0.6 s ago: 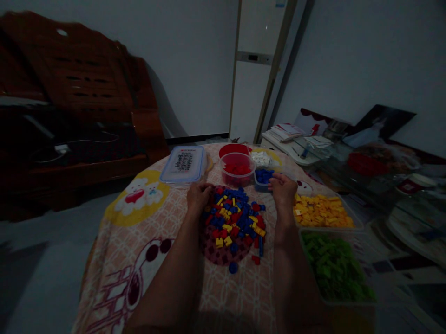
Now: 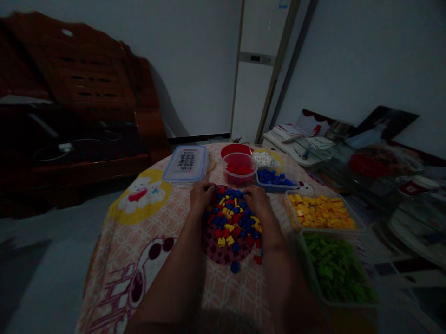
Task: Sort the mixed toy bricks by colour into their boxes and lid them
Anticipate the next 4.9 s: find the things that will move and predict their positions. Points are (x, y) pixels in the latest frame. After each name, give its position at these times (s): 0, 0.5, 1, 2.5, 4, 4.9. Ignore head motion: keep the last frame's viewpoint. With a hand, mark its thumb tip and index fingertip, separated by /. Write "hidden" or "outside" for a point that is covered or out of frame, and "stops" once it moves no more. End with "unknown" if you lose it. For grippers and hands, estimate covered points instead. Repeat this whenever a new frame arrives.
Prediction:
right hand: (245, 197)/(240, 195) (241, 200)/(240, 195) (268, 180)/(272, 174) (262, 181)/(262, 179) (267, 205)/(262, 202) (269, 189)/(265, 187)

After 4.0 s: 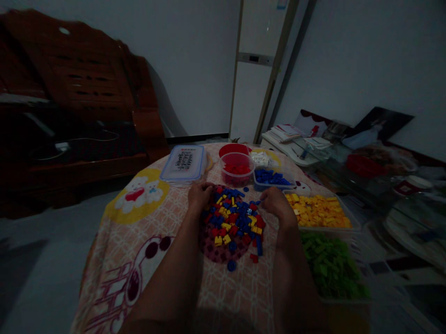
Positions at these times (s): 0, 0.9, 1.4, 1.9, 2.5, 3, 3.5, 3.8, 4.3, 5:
right hand: (264, 204)/(259, 202) (266, 188)/(262, 187) (260, 205)/(258, 206) (271, 182)/(273, 177) (254, 206)/(254, 201) (253, 206)/(254, 205) unknown

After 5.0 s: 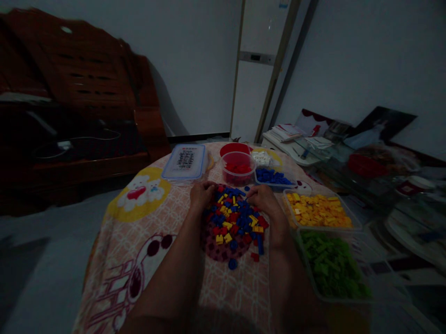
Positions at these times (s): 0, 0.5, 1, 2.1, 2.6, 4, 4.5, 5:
small blue brick: hidden hidden hidden hidden hidden hidden (239, 200) (252, 186)
right hand: (250, 200)/(247, 200) (273, 181)/(274, 180) (252, 215)/(248, 207) (272, 181)/(273, 178) (248, 201)/(244, 199) (254, 188)/(253, 186) (243, 202)/(237, 200) (255, 186)/(253, 182)

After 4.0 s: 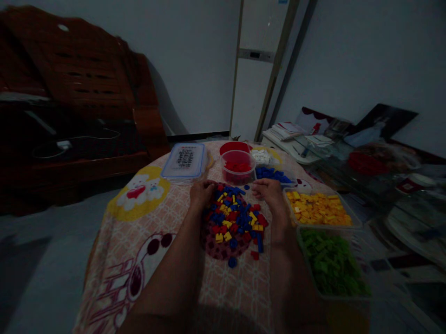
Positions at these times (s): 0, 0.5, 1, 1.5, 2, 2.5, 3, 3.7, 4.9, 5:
small blue brick: hidden (239, 199) (251, 184) hidden hidden hidden hidden hidden hidden hidden
small blue brick: hidden hidden hidden hidden hidden hidden hidden hidden (238, 198) (247, 183)
right hand: (254, 187)/(253, 184) (242, 201)/(236, 199) (254, 185)/(253, 181) (260, 182)/(261, 179) (252, 212)/(247, 209) (256, 199)/(251, 197) (257, 202)/(249, 199) (271, 178)/(274, 174) (241, 195)/(239, 196) (249, 185)/(247, 184)

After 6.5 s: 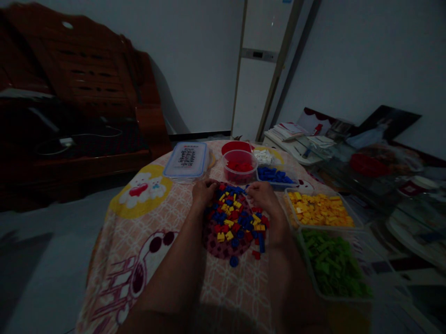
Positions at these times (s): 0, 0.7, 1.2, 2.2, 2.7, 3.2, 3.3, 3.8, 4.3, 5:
long flat blue brick: hidden hidden hidden (240, 191) (240, 192) (247, 187) (249, 186) hidden hidden hidden
left hand: (215, 185)/(218, 184) (215, 184)/(218, 184) (215, 185)/(218, 184) (215, 184)/(218, 184) (215, 184)/(218, 184) (216, 184)/(218, 184) (216, 184)/(218, 184) (215, 183)/(218, 181) (226, 191)/(233, 187) (231, 195)/(239, 190)
right hand: (248, 191)/(246, 194) (252, 183)/(248, 180) (246, 195)/(243, 195) (260, 182)/(255, 180) (241, 200)/(241, 202) unknown

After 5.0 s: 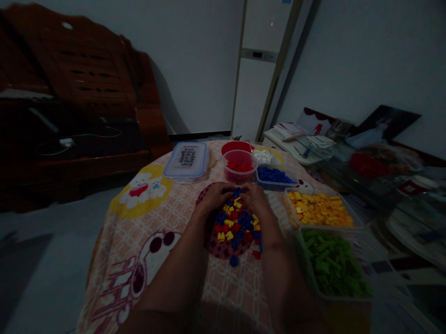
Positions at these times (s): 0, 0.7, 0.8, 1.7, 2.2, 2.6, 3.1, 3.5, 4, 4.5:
small blue brick: hidden hidden hidden (240, 195) (246, 187) hidden hidden hidden hidden hidden
left hand: (231, 195)/(239, 190) (230, 193)/(238, 191) (230, 193)/(238, 191) (233, 194)/(242, 191) (225, 185)/(232, 183) (214, 184)/(217, 181) stops
right hand: (242, 196)/(238, 190) (242, 196)/(240, 192) (242, 195)/(240, 193) (242, 195)/(240, 195) (249, 188)/(246, 184) (276, 177)/(279, 171) (245, 199)/(243, 194) (245, 201)/(244, 204) (270, 178)/(270, 177) (248, 184)/(245, 182)

